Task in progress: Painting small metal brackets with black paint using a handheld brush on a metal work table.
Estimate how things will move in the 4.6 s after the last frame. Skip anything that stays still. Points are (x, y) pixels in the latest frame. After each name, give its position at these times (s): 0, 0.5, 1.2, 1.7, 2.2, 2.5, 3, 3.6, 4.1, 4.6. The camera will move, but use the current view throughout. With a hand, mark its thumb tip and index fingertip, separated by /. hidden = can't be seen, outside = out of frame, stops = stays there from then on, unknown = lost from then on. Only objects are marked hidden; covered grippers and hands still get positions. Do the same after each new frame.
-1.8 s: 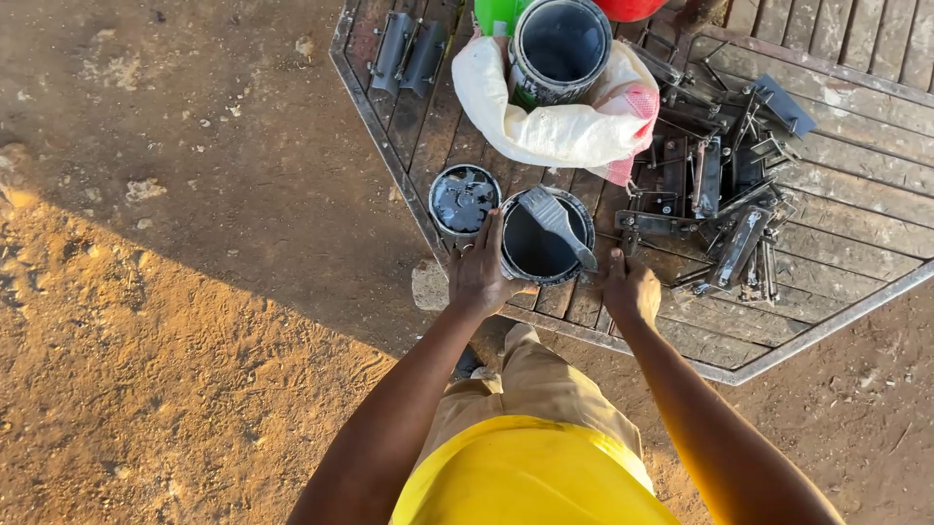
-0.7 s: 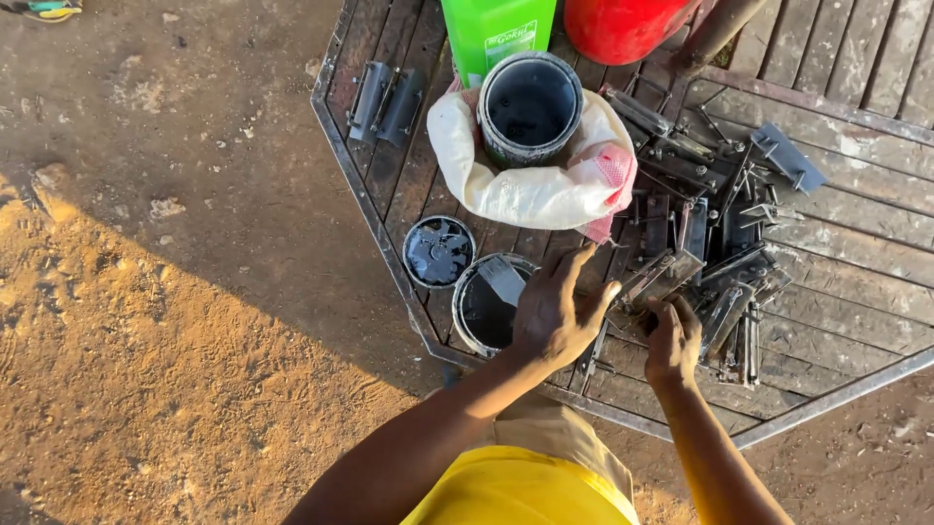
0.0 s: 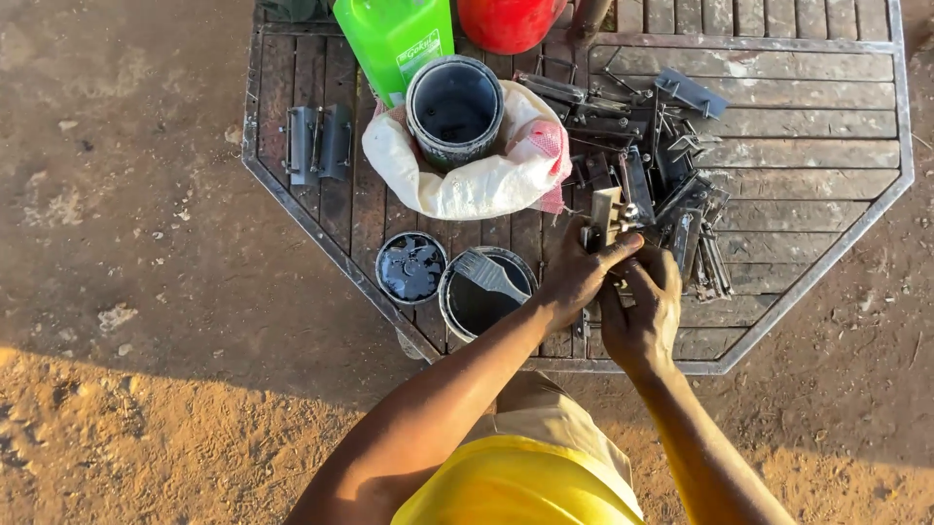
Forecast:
metal bracket: (609, 233) (495, 280) (370, 356) (376, 364) (456, 331) (481, 323) (466, 331) (402, 331) (395, 338) (409, 338)
left hand: (658, 234)/(619, 237) (518, 250)/(523, 259) (384, 326)/(402, 339) (382, 333)/(398, 346) (468, 297)/(474, 309) (490, 288)/(492, 300) (480, 296)/(483, 307) (414, 301)/(421, 315) (407, 295)/(418, 314) (422, 298)/(432, 316)
right hand: (603, 271)/(605, 273) (544, 253)/(534, 267) (427, 355)/(410, 317) (416, 358)/(410, 309) (506, 296)/(502, 301) (521, 297)/(524, 281) (509, 307)/(507, 295) (444, 303)/(450, 304) (426, 318)/(431, 304) (449, 313)/(457, 293)

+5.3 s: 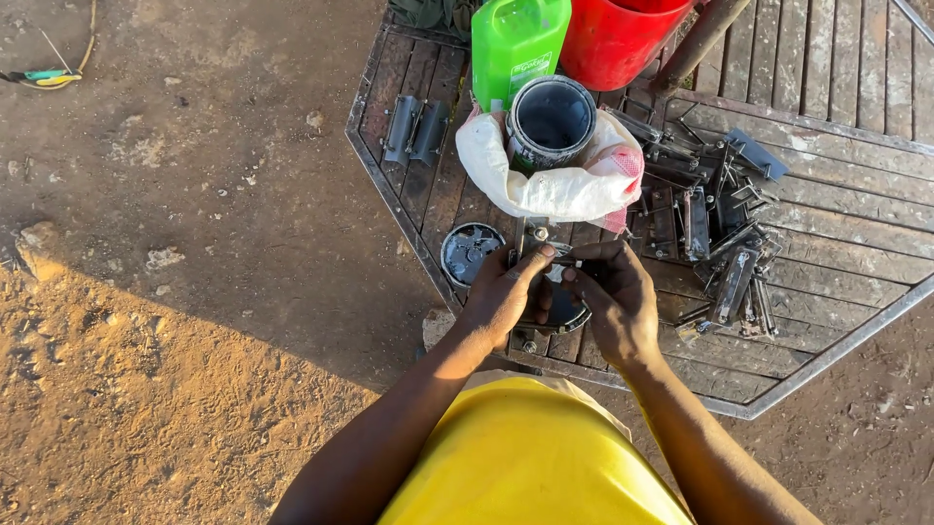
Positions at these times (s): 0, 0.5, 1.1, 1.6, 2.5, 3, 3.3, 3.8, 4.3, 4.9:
metal bracket: (534, 281) (534, 280) (533, 281) (512, 265) (508, 257) (499, 255) (499, 260) (502, 263) stops
left hand: (553, 247)/(546, 271) (553, 242)/(550, 267) (552, 245)/(548, 269) (520, 216)/(521, 242) (516, 213)/(517, 236) (508, 209)/(510, 233) (507, 214)/(510, 237) (510, 219)/(511, 239) stops
right hand: (560, 271)/(571, 254) (571, 262)/(576, 258) (582, 247)/(573, 259) (551, 286)/(549, 279) (555, 286)/(539, 269) (556, 275)/(547, 287) (555, 277)/(549, 288) (549, 280)/(541, 287) (554, 279)/(549, 277) (555, 285)/(554, 276)

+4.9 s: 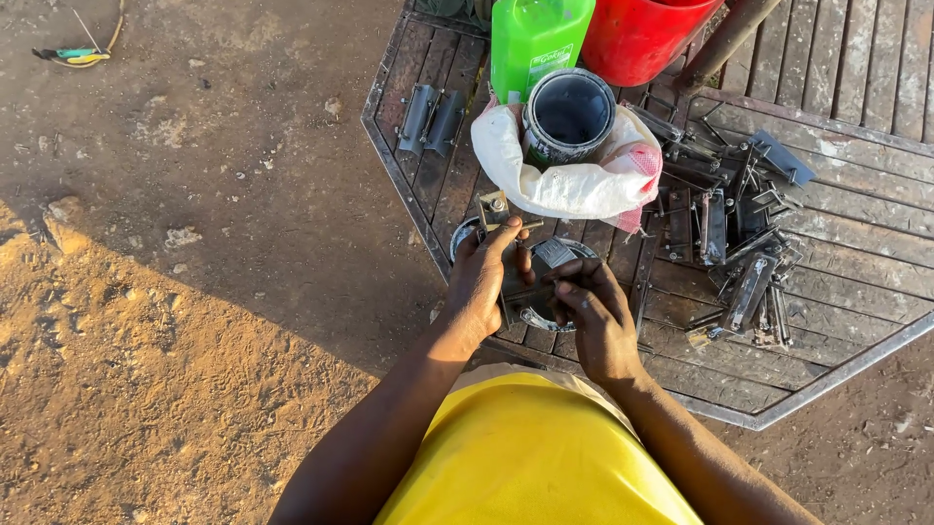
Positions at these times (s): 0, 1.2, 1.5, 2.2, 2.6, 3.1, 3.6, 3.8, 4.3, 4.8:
metal bracket: (509, 262) (507, 263) (511, 261) (549, 274) (557, 282) (562, 271) (560, 274) (547, 269) (548, 275) (565, 292)
left hand: (521, 220)/(525, 234) (517, 221)/(523, 238) (521, 217)/(525, 236) (537, 229)/(545, 204) (548, 226)/(553, 239) (543, 199)/(537, 195) (553, 190)/(562, 199) (544, 193)/(551, 212) (556, 213)/(555, 245) (566, 240)/(568, 265)
right hand: (561, 283)/(561, 274) (557, 284)/(558, 274) (574, 264)/(564, 275) (597, 220)/(572, 230) (588, 239)/(577, 216) (610, 225)/(601, 201) (597, 210)/(577, 190) (590, 224)/(582, 224) (608, 226)/(585, 233) (607, 248)/(592, 264)

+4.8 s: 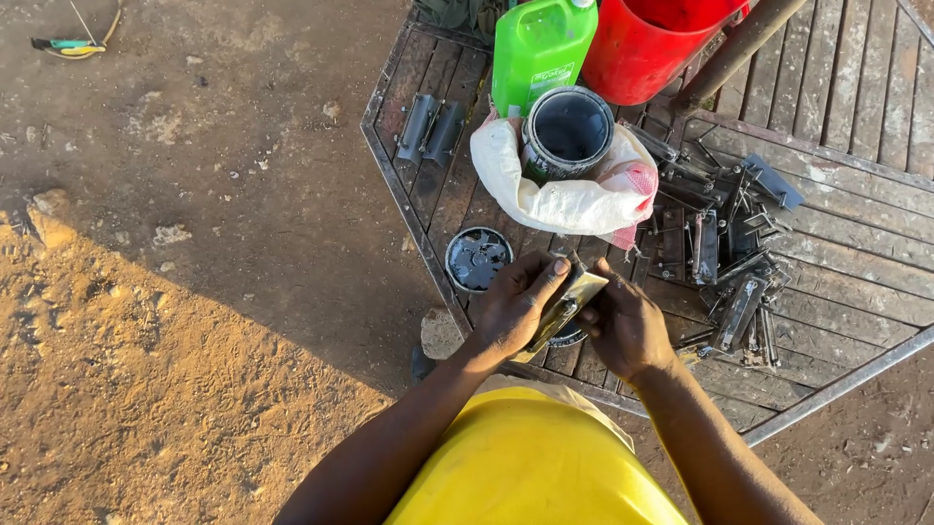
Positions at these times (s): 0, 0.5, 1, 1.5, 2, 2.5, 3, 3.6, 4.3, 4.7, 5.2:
metal bracket: (562, 309) (579, 309) (577, 314) (541, 306) (491, 295) (443, 300) (436, 303) (474, 287) (377, 262) (390, 261) (384, 257)
round paint can lid: (479, 260) (479, 260) (479, 260) (479, 260) (479, 260) (479, 260) (479, 260) (479, 260) (481, 261) (497, 273) (486, 233)
left hand: (565, 258)/(565, 283) (573, 270)/(572, 292) (576, 277)/(573, 298) (548, 255)/(548, 281) (497, 237)/(499, 259) (452, 239)/(464, 258) (444, 242)/(454, 259) (467, 228)/(482, 226) (347, 291)/(374, 225) (371, 204)/(404, 211) (367, 197)/(396, 215)
right hand: (604, 267)/(588, 282) (615, 298)/(600, 283) (627, 287)/(591, 292) (585, 284)/(584, 276) (538, 263)/(529, 264) (500, 272)/(499, 267) (486, 270)/(481, 277) (526, 246)/(522, 247) (489, 281)/(505, 306) (503, 300)/(508, 314) (484, 268)/(468, 275)

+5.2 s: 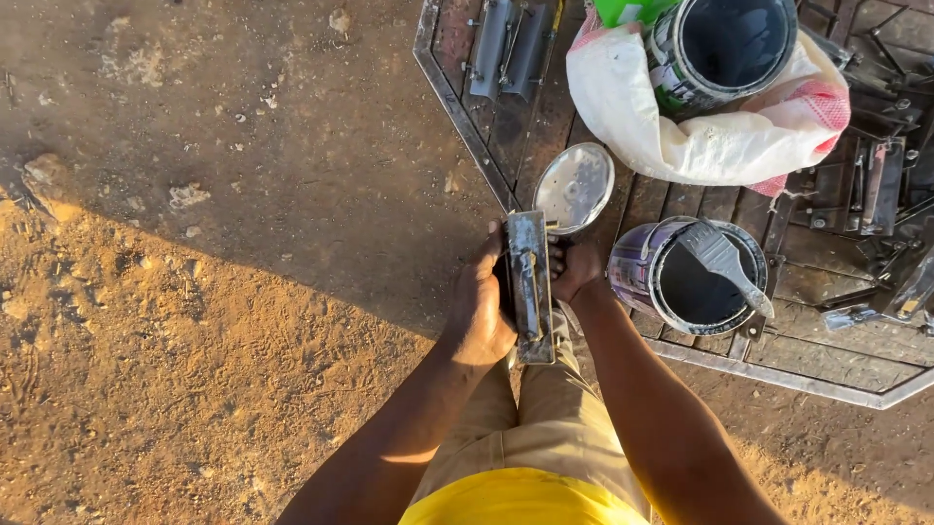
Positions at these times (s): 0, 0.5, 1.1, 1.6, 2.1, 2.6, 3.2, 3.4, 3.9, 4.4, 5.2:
metal bracket: (530, 287) (535, 272) (534, 286) (541, 264) (602, 310) (627, 284) (597, 262) stops
round paint can lid: (574, 188) (596, 201) stops
left hand: (510, 214)/(527, 219) (520, 193)/(534, 208) (507, 217)/(507, 231) (543, 252)/(561, 248) (636, 224)/(617, 244) (658, 222)/(634, 232) (636, 194)/(592, 220) (627, 200)/(574, 219) (654, 208)/(568, 199) (633, 215)/(558, 211) (643, 217)/(565, 205)
right hand: (573, 231)/(557, 242) (570, 254)/(562, 267) (575, 218)/(579, 189) (592, 293)/(579, 304) (623, 341)/(622, 307) (684, 318)/(661, 294) (674, 300)/(658, 313) (677, 325)/(664, 297) (642, 324)/(641, 319) (651, 319)/(634, 304) (660, 303)/(640, 303)

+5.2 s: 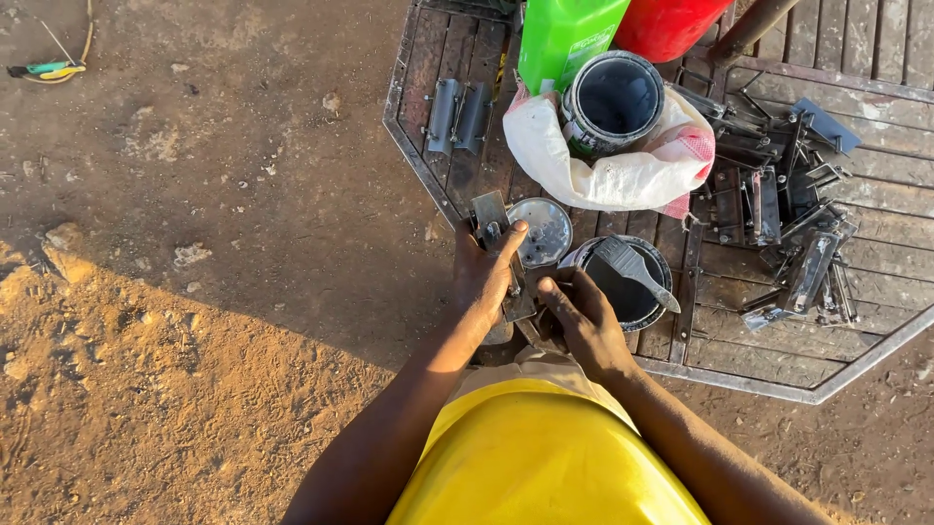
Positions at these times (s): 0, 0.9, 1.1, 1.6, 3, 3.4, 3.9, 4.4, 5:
metal bracket: (505, 258) (497, 245) (493, 245) (482, 247) (518, 256) (518, 263) (589, 248) (671, 248) (667, 242)
metal bracket half with two long bolts: hidden hidden hidden hidden hidden (569, 264) (642, 260) (687, 262) (749, 246)
left hand: (523, 216)/(480, 219) (515, 210)/(481, 218) (509, 206)/(479, 219) (493, 201)/(484, 217) (506, 223)/(506, 206) (511, 230)/(506, 219) (589, 221)/(583, 223) (662, 237)/(663, 236) (659, 218)/(662, 222)
right hand: (547, 281)/(539, 287) (531, 285)/(528, 281) (527, 287)/(528, 273) (537, 278)/(538, 269) (513, 270)/(526, 283) (574, 275)/(578, 276) (629, 259)/(638, 251) (667, 267)/(686, 265) (746, 281)/(751, 273)

